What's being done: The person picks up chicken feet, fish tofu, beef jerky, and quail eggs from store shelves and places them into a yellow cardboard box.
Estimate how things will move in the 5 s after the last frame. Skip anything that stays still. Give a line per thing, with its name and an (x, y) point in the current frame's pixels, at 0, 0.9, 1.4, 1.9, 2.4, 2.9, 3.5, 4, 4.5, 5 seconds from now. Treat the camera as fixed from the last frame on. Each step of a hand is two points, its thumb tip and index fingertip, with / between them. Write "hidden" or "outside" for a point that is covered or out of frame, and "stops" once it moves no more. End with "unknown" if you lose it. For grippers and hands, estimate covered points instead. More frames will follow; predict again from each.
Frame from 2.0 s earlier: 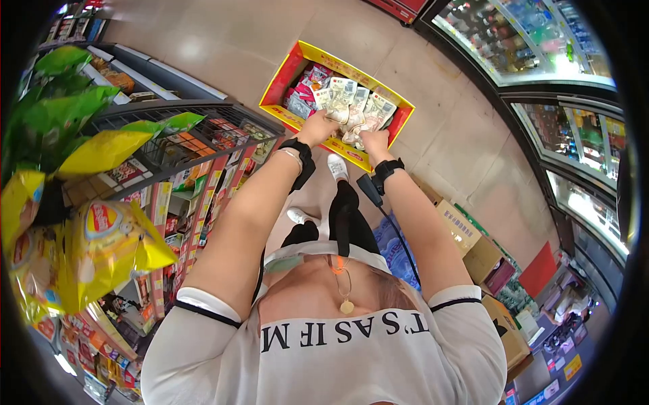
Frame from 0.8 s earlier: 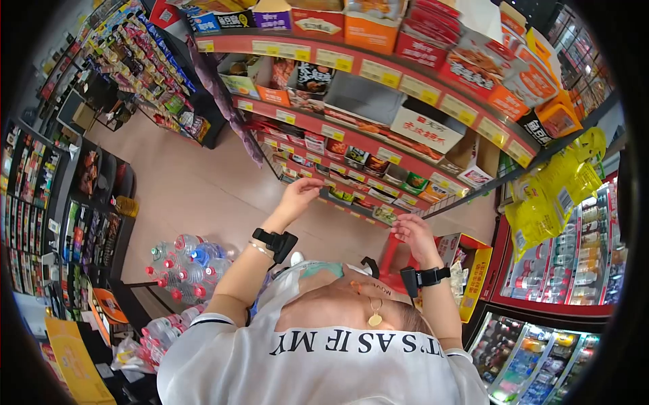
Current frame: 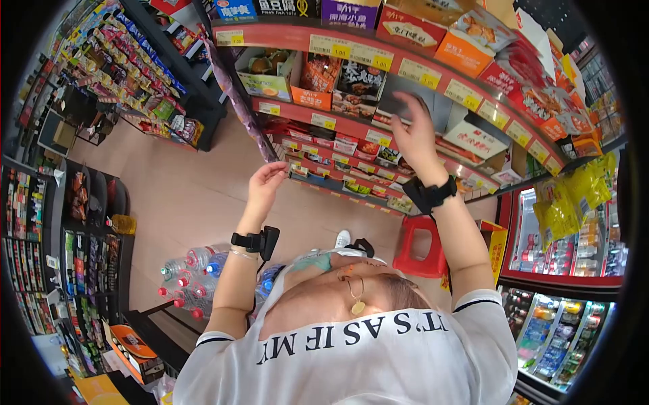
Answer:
bunch of black snack packets: (361, 80) (361, 80) (361, 80) (362, 81) (359, 80) (362, 81) (361, 81) (361, 83) (370, 90) (436, 170)
left hand: (282, 174)/(285, 165) (339, 81)/(339, 67) (347, 78)/(352, 65) (346, 91)/(343, 82) (348, 91)/(345, 86) (346, 92)/(346, 85) (345, 92)/(347, 86) (345, 92)/(347, 85) (344, 91)/(344, 85) (346, 75)/(353, 70)
right hand: (397, 115)/(399, 96) (377, 82)/(381, 70) (376, 91)/(378, 74) (382, 67)/(387, 59) (383, 77)/(384, 69) (371, 87)/(378, 74) (379, 80)/(380, 76) (379, 82)/(382, 76) (389, 111)/(388, 99) (455, 206)/(460, 201)

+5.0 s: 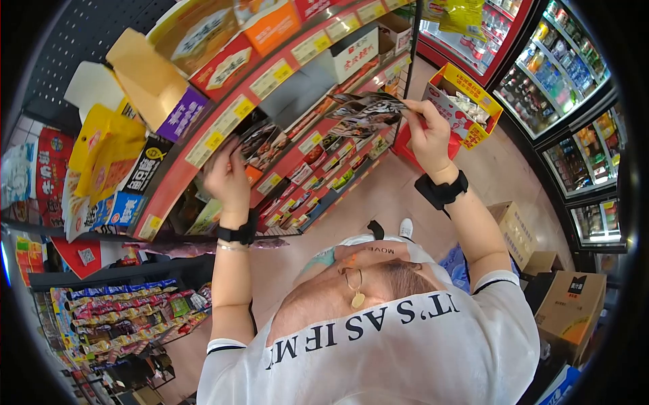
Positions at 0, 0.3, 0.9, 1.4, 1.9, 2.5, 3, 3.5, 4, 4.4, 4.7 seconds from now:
bunch of black snack packets: (365, 111) (428, 115) (492, 123) (501, 101) (484, 93) (466, 88) (449, 89) stops
black snack packet: (253, 142) (277, 149) (461, 129) (476, 106) (465, 91) (451, 93) stops
left hand: (236, 147)/(235, 139) (246, 166)/(243, 159) (451, 107)/(446, 107) (469, 86)/(468, 91) (459, 77)/(460, 81) (449, 82)/(438, 84) (455, 88)/(444, 84) (435, 95)/(434, 94) (423, 100)/(420, 99) (390, 174)/(383, 172) (357, 234)/(348, 229)
right hand: (408, 113)/(405, 106) (456, 119)/(456, 117) (505, 134)/(506, 137) (504, 111)/(502, 109) (486, 95)/(481, 95) (466, 92)/(464, 93) (454, 96)/(452, 97) (477, 98)/(475, 101) (488, 92)/(485, 93) (476, 116)/(470, 117) (444, 130)/(439, 132)

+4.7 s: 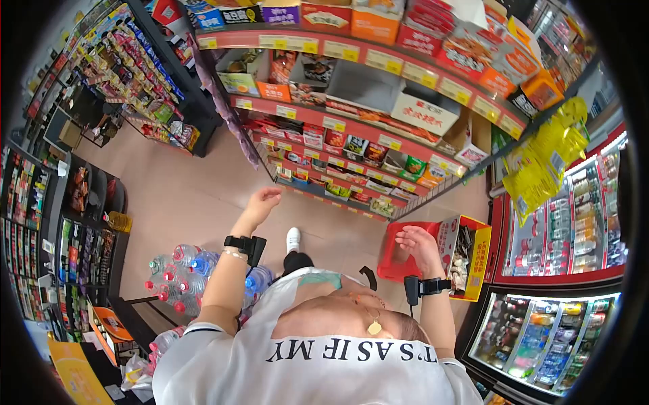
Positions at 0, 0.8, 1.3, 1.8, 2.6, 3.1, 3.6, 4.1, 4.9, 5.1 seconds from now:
black snack packet: hidden hidden hidden (308, 73) (307, 147) (407, 231) (468, 269) (471, 247) (465, 238) (465, 238)
left hand: (279, 197)/(280, 190) (234, 101)/(241, 98) (251, 90)/(258, 88) (279, 91)/(287, 81) (290, 141)/(292, 134) (397, 217)/(401, 209) (442, 242)/(441, 239) (428, 192)/(426, 190) (422, 215)/(417, 212) (411, 215)/(407, 209)
right hand: (411, 231)/(407, 229) (311, 59)/(312, 47) (319, 53)/(321, 44) (315, 79)/(313, 79) (318, 164)/(325, 157) (412, 253)/(419, 252) (465, 282)/(466, 278) (470, 260)/(471, 259) (454, 252)/(452, 254) (466, 248)/(464, 247)

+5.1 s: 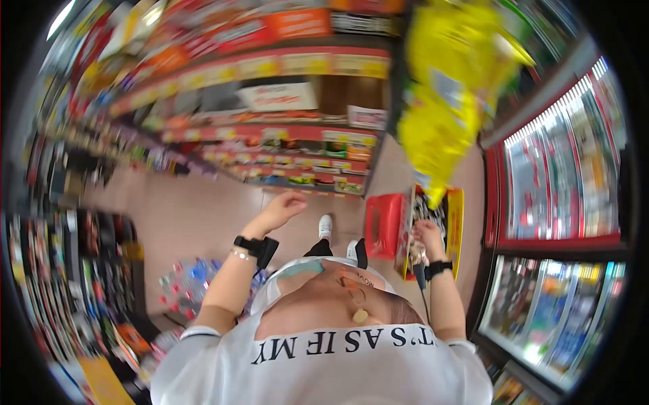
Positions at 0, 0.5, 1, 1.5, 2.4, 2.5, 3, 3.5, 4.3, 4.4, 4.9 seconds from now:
left hand: (304, 207)/(305, 199) (224, 235)/(226, 228) (164, 238)/(167, 234) (155, 173)/(158, 167) (151, 115)/(148, 102) (152, 113)/(147, 100) (150, 116)/(146, 110) stops
right hand: (418, 225)/(416, 224) (311, 194)/(309, 193) (199, 179)/(199, 172) (160, 112)/(154, 96) (164, 104)/(161, 94) (163, 106)/(157, 96) (164, 119)/(160, 109) (173, 97)/(172, 91) (174, 98)/(173, 92) (171, 98)/(169, 91) (165, 95)/(168, 90)

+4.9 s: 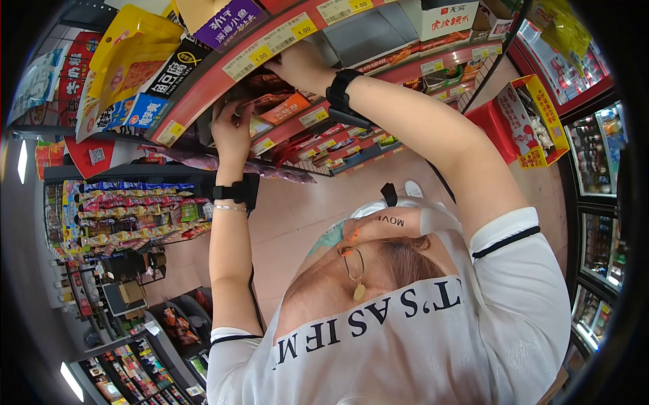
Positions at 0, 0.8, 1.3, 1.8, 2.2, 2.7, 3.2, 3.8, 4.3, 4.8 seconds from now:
orange snack packet: (266, 102) (264, 101) (265, 102) (264, 101) (262, 105) (254, 134) (286, 141) (511, 153) (544, 162) (545, 130)
bunch of orange snack packets: (264, 82) (259, 82) (255, 87) (253, 88) (256, 85) (273, 74) (297, 92) (519, 126) (558, 162) (554, 131)
left hand: (252, 105)/(246, 99) (249, 104)/(244, 98) (250, 104)/(245, 97) (251, 106)/(244, 99) (249, 111)/(242, 103) (227, 145)/(230, 140) (250, 137)/(247, 128) (500, 124)/(498, 122) (545, 141)/(540, 139) (546, 112)/(542, 113)
right hand: (266, 63)/(266, 55) (270, 68)/(261, 64) (271, 75)/(260, 72) (252, 73)/(243, 57) (253, 72)/(246, 62) (296, 68)/(293, 59) (339, 85)/(325, 77) (553, 141)/(540, 131) (565, 171)/(564, 158) (561, 132)/(555, 131)

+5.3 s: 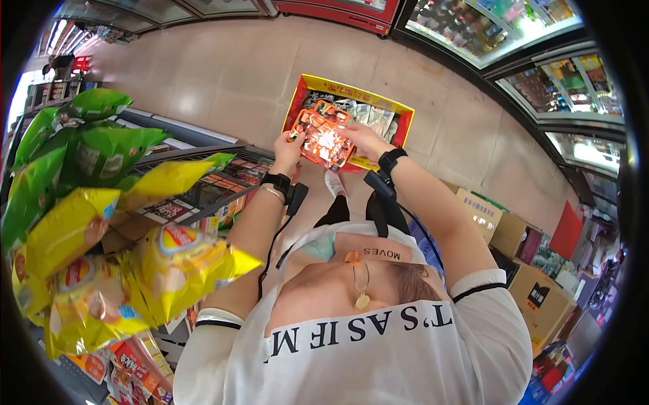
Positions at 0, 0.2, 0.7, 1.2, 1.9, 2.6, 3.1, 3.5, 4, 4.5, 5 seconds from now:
orange snack packet: (322, 140) (319, 128) (321, 122) (323, 131) stops
bunch of orange snack packets: (331, 117) (326, 107) (332, 105) (324, 109) (324, 109) (324, 109) hidden hidden hidden hidden hidden
left hand: (303, 134)/(301, 131) (302, 122)/(301, 121) (304, 128)/(294, 116) (303, 198)/(291, 189) (296, 321)/(290, 318) (288, 361)/(284, 358) (228, 373)/(223, 371) (205, 374)/(199, 373) (190, 374)/(182, 372) stops
right hand: (336, 130)/(339, 135) (334, 132)/(337, 125) (340, 137)/(340, 122) (355, 145)/(353, 147) (313, 235)/(310, 232) (243, 346)/(236, 342) (189, 371)/(175, 371) (173, 366)/(167, 362) (172, 356)/(162, 351) (188, 365)/(176, 367) (185, 369)/(171, 369)

